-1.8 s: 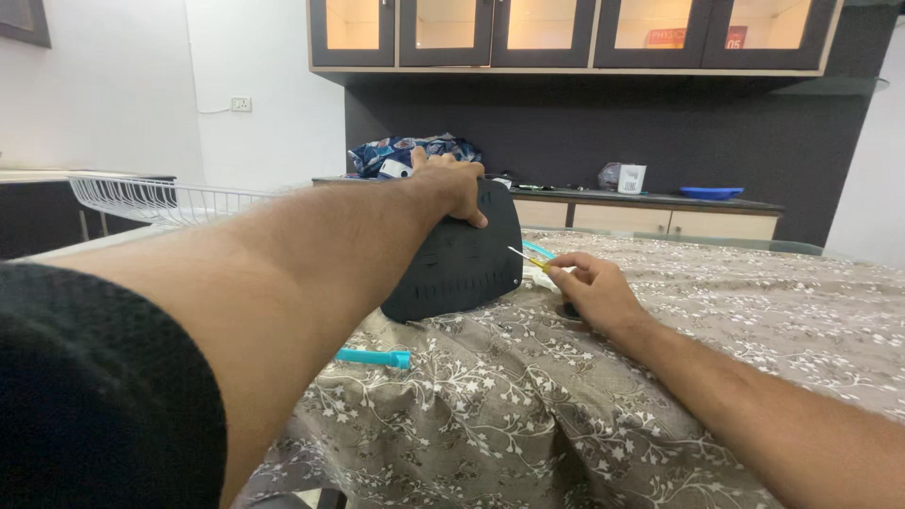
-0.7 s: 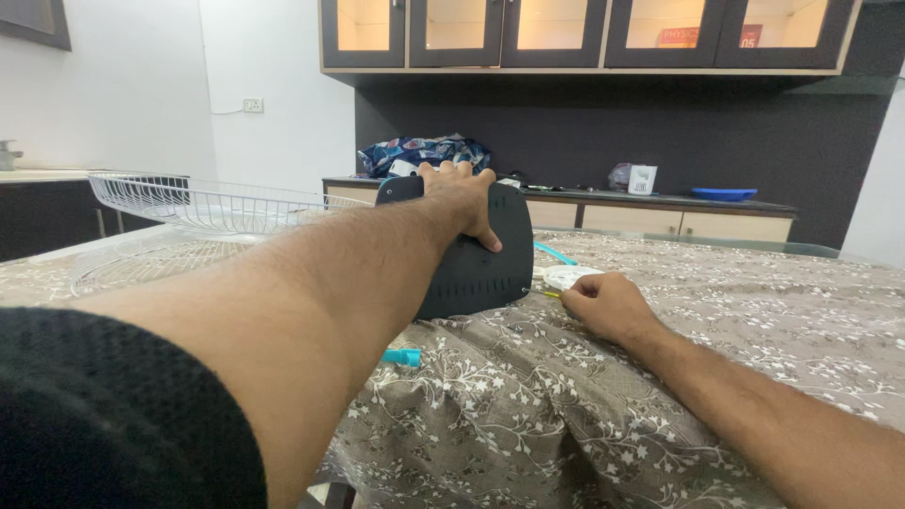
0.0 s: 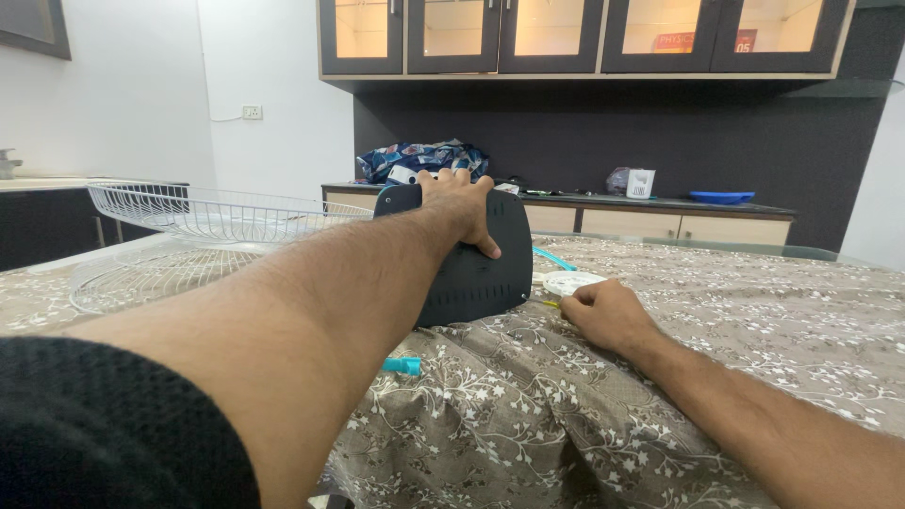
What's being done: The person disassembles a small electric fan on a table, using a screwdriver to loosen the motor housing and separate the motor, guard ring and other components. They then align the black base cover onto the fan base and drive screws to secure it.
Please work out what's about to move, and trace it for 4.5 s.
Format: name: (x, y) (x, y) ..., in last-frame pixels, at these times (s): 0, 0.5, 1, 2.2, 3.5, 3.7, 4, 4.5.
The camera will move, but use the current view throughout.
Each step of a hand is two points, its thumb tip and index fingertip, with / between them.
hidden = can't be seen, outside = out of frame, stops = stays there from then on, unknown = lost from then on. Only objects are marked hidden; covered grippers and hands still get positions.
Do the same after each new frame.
left hand: (501, 259)/(489, 192) (502, 257)/(490, 191) (501, 258)/(490, 192) (499, 259)/(482, 192) (490, 249)/(459, 202) stops
right hand: (566, 304)/(571, 312) (568, 302)/(568, 323) (563, 300)/(563, 327) (565, 301)/(565, 333) (549, 305)/(566, 300) (542, 286)/(564, 317) (545, 294)/(553, 332) (546, 291)/(566, 333)

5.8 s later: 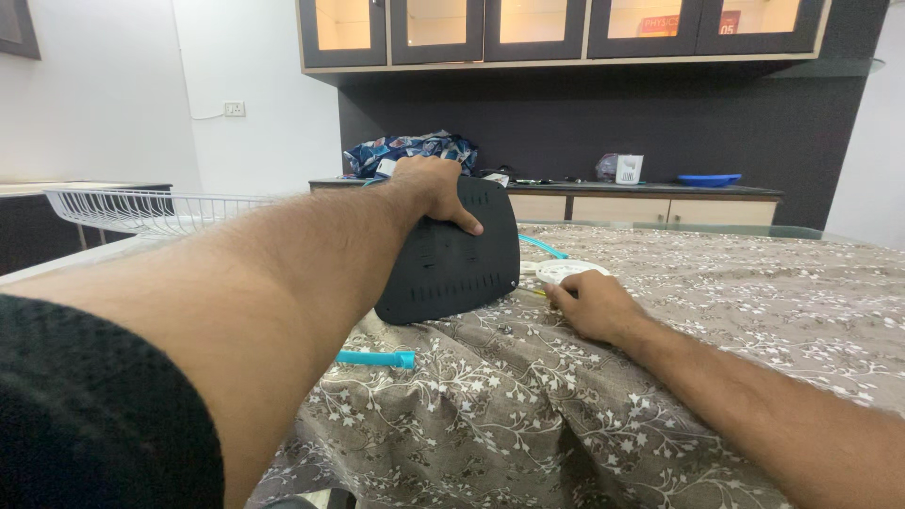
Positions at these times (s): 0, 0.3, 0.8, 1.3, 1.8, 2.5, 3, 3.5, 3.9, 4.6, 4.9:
right hand: (548, 288)/(559, 303) (549, 285)/(558, 303) (547, 286)/(559, 305) (553, 291)/(560, 304) (541, 301)/(557, 302) (537, 283)/(564, 298) (538, 284)/(559, 289) (539, 281)/(567, 310) (539, 280)/(565, 304) (535, 282)/(555, 307) (531, 294)/(554, 294)

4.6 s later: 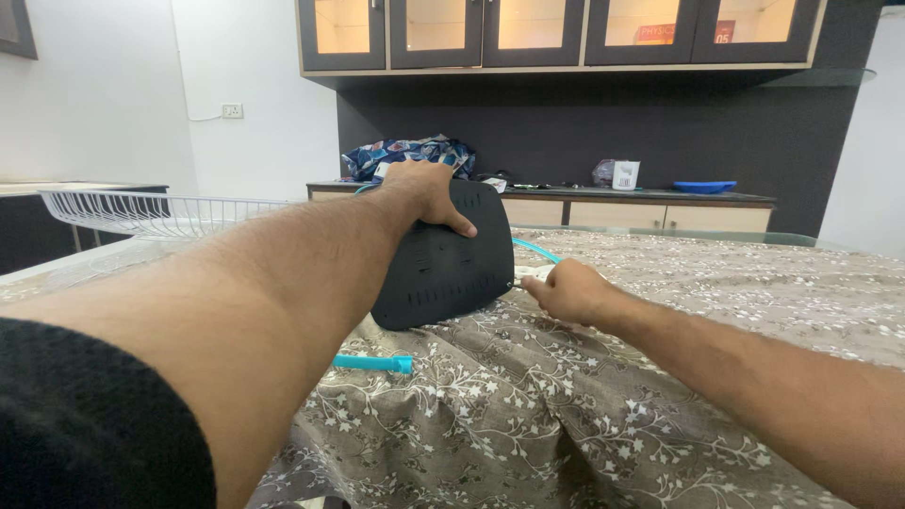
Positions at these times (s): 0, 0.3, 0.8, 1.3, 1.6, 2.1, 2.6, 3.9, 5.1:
yellow-handled screwdriver: (532, 288) (533, 290) (540, 265) (514, 274) (513, 272) (514, 274) (515, 273) (520, 278) (544, 255)
left hand: (474, 239)/(446, 192) (473, 240)/(445, 192) (474, 239)/(445, 192) (472, 240)/(444, 190) (475, 240)/(445, 191) (476, 238)/(446, 192) (476, 240)/(445, 192) (476, 235)/(446, 190) (368, 142)/(364, 158)
right hand: (530, 284)/(550, 310) (526, 296)/(549, 297) (519, 283)/(539, 287) (506, 284)/(521, 288) (507, 288)/(521, 281) (508, 288)/(518, 282) (512, 287)/(518, 282) (514, 290)/(518, 280) (536, 259)/(528, 260)

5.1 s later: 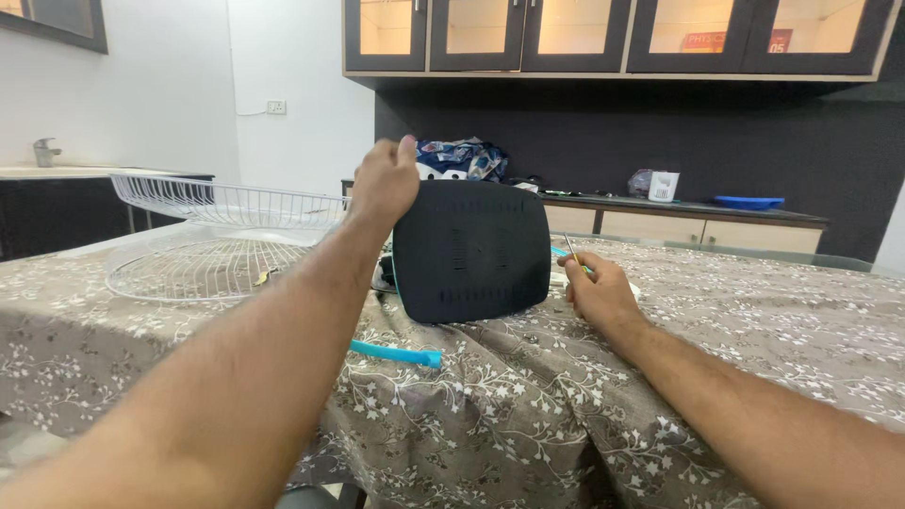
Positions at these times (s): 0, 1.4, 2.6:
black and teal fan base: (470, 250) (505, 247) (518, 255)
yellow-handled screwdriver: (578, 262) (598, 256) (558, 231)
left hand: (410, 142)/(403, 157) (475, 284)/(437, 263) (510, 244)/(466, 227)
right hand: (570, 265)/(561, 266) (596, 262)/(585, 259) (567, 237)/(559, 246)

